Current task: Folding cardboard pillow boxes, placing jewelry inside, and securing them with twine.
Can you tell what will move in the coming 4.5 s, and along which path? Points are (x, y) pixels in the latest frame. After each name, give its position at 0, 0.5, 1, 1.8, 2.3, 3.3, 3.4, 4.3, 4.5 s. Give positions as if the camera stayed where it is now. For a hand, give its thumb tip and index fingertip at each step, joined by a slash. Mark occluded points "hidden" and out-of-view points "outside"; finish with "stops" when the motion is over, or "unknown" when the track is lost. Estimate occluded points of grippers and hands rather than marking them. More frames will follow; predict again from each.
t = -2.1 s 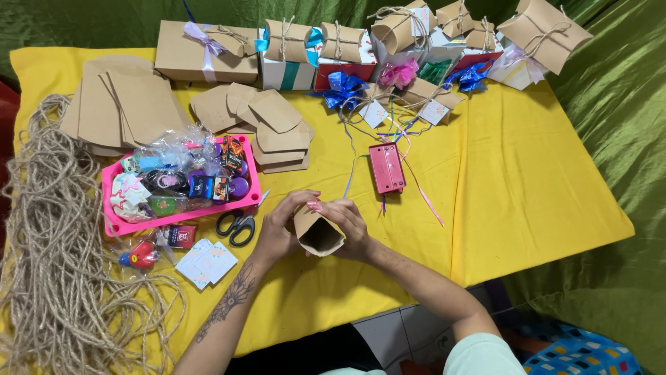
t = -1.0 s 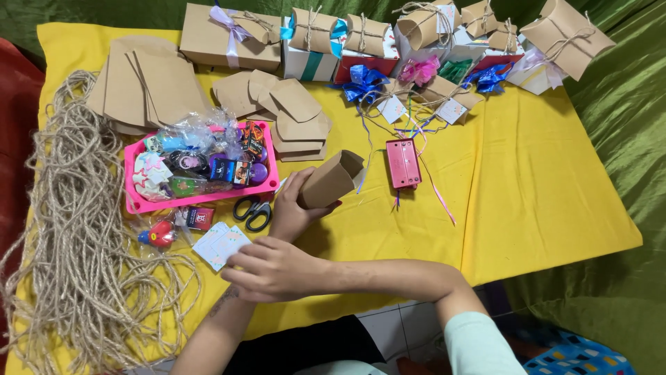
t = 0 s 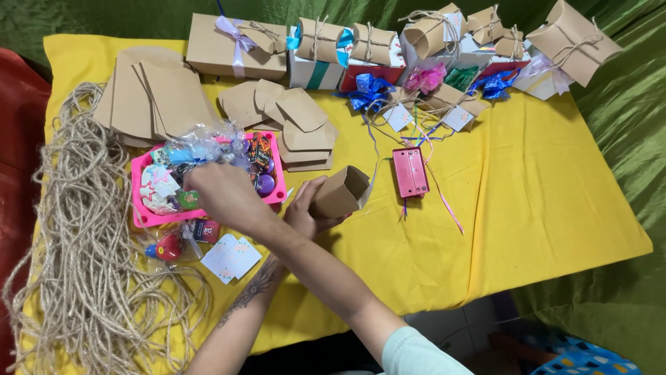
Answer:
kraft cardboard pillow box: (340, 194) (339, 193) (342, 182) (323, 192) (328, 203) (325, 196) (328, 199) (319, 197) (325, 204)
green trinket in clear bag: (188, 199) (185, 195) (259, 211) (351, 186) (363, 213) (360, 197) (361, 206) (352, 202) (338, 209)
left hand: (343, 220)/(327, 179) (344, 219)/(328, 179) (338, 215)/(319, 178) (339, 209)/(318, 175) (341, 214)/(323, 184) (334, 213)/(317, 177) stops
right hand: (203, 197)/(190, 192) (205, 192)/(206, 188) (277, 197)/(275, 185) (352, 194)/(349, 187) (387, 212)/(363, 189) (379, 189)/(360, 182) (378, 196)/(359, 196) (361, 200)/(355, 181) (358, 197)/(360, 175)

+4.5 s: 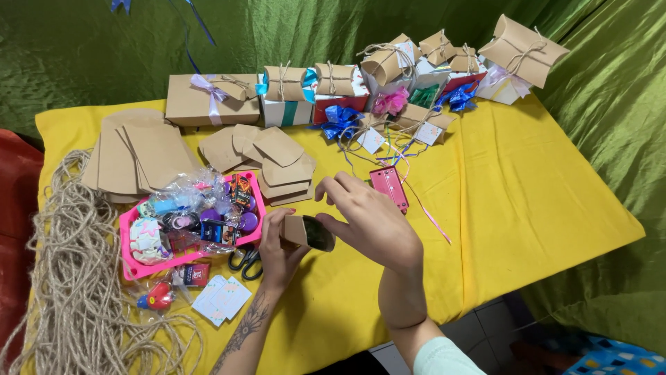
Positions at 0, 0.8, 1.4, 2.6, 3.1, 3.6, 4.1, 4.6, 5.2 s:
kraft cardboard pillow box: (304, 231) (306, 228) (317, 244) (308, 240) (306, 239) (304, 238) stops
left hand: (316, 237)/(293, 210) (324, 245)/(296, 205) (329, 258)/(325, 238) (339, 278)/(327, 234) (334, 246)/(319, 228) (330, 243)/(311, 218) (328, 240)/(308, 217) (331, 242)/(313, 223) (327, 246)/(316, 225)
right hand: (325, 221)/(323, 200) (323, 219)/(320, 215) (301, 234)/(297, 243) (293, 238)/(272, 228) (307, 237)/(280, 244) (298, 221)/(271, 228) (296, 214)/(269, 227) (298, 225)/(272, 237) (295, 247)/(274, 241)

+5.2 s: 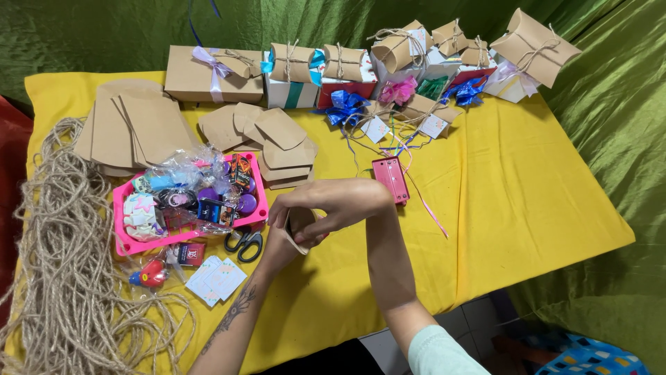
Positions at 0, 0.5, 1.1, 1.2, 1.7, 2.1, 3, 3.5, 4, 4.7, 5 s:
kraft cardboard pillow box: (299, 227) (300, 225) (302, 217) (302, 217) (298, 219) (302, 212) (311, 210) (315, 215) (319, 217) (314, 214) (309, 209)
left hand: (324, 236)/(314, 214) (329, 235)/(314, 210) (319, 231)/(307, 211) (320, 233)/(308, 216) (323, 238)/(306, 214) (325, 232)/(310, 205) (317, 226)/(293, 189) (322, 235)/(301, 194) (322, 235)/(303, 195) (322, 231)/(300, 193) (316, 224)/(292, 187)
right hand: (294, 236)/(273, 229) (296, 204)/(270, 215) (299, 202)/(271, 200) (299, 205)/(271, 197) (297, 237)/(264, 199) (296, 188)/(279, 164) (304, 193)/(312, 170) (314, 206)/(311, 191) (322, 192)/(316, 197) (317, 213)/(314, 183) (326, 239)/(311, 189)

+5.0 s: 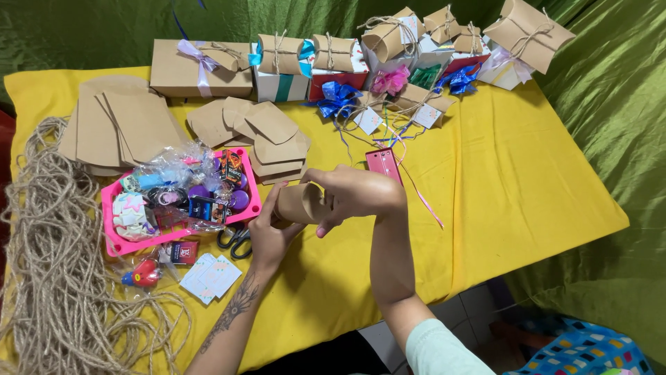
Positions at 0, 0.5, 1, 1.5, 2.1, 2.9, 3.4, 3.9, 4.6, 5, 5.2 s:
kraft cardboard pillow box: (302, 204) (298, 214) (299, 218) (306, 222) (303, 225) (294, 211) (301, 211) (306, 208) (315, 204) (304, 199) (298, 197)
left hand: (310, 219)/(285, 182) (306, 220)/(278, 186) (308, 226)/(280, 188) (314, 230)/(289, 189) (314, 230)/(292, 191) (313, 224)/(287, 187) (315, 227)/(289, 192) (311, 222)/(284, 189) (316, 237)/(309, 201) (309, 228)/(310, 204) (298, 225)/(306, 205)
right hand: (320, 234)/(303, 184) (320, 215)/(291, 191) (295, 211)/(283, 197) (303, 199)/(303, 204) (302, 218)/(292, 205) (289, 206)/(287, 183) (314, 216)/(299, 179) (312, 190)/(304, 189) (315, 164)/(310, 157) (313, 194)/(301, 172) (305, 185)/(298, 165)

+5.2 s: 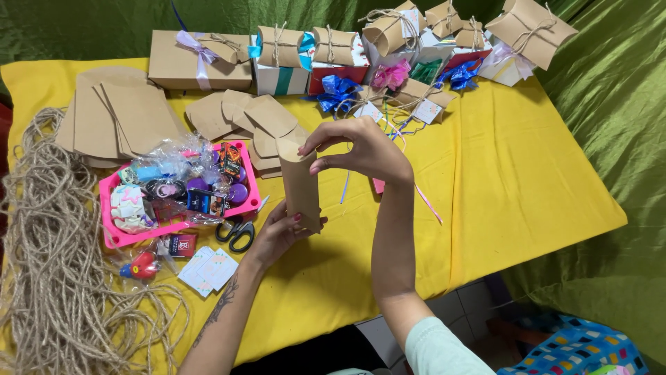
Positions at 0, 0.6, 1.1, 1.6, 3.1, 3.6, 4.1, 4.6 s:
kraft cardboard pillow box: (299, 185) (295, 195) (283, 195) (321, 193) (323, 217) stops
strand of jute twine: hidden hidden hidden hidden hidden (167, 313) (155, 302) (193, 280)
left hand: (298, 216)/(306, 196) (280, 214)/(308, 205) (269, 210)/(303, 204) (313, 214)/(299, 196) (214, 268)/(213, 263) (164, 310)/(168, 293) (142, 283)/(132, 272) (159, 285)/(150, 255)
right hand: (306, 174)/(299, 155) (298, 161)/(289, 155) (276, 152)/(271, 144) (399, 224)/(380, 238) (513, 304)/(461, 302) (478, 278)/(439, 285) (265, 261)/(269, 252) (187, 267)/(174, 254)

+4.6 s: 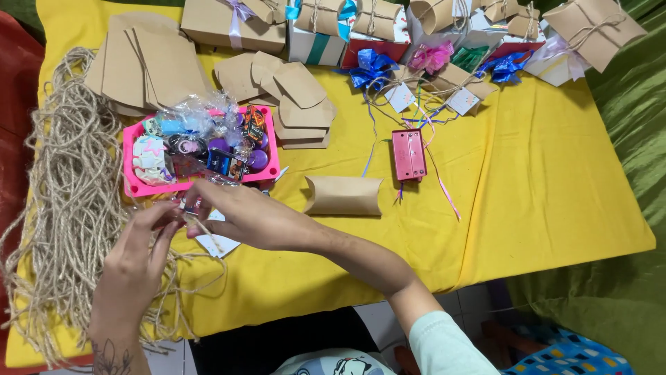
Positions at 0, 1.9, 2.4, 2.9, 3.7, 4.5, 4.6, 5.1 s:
strand of jute twine: (208, 237) (359, 199) (355, 202) (350, 221) (363, 206) (365, 189) (368, 197) (336, 223)
left hand: (174, 238)/(169, 207) (55, 243)/(64, 237) unknown
right hand: (205, 224)/(193, 209) outside/(652, 148) outside/(649, 148) (537, 139)/(552, 127) (340, 134)/(338, 129) (394, 131)/(393, 175) (407, 139)/(381, 185) (334, 197)/(349, 146)

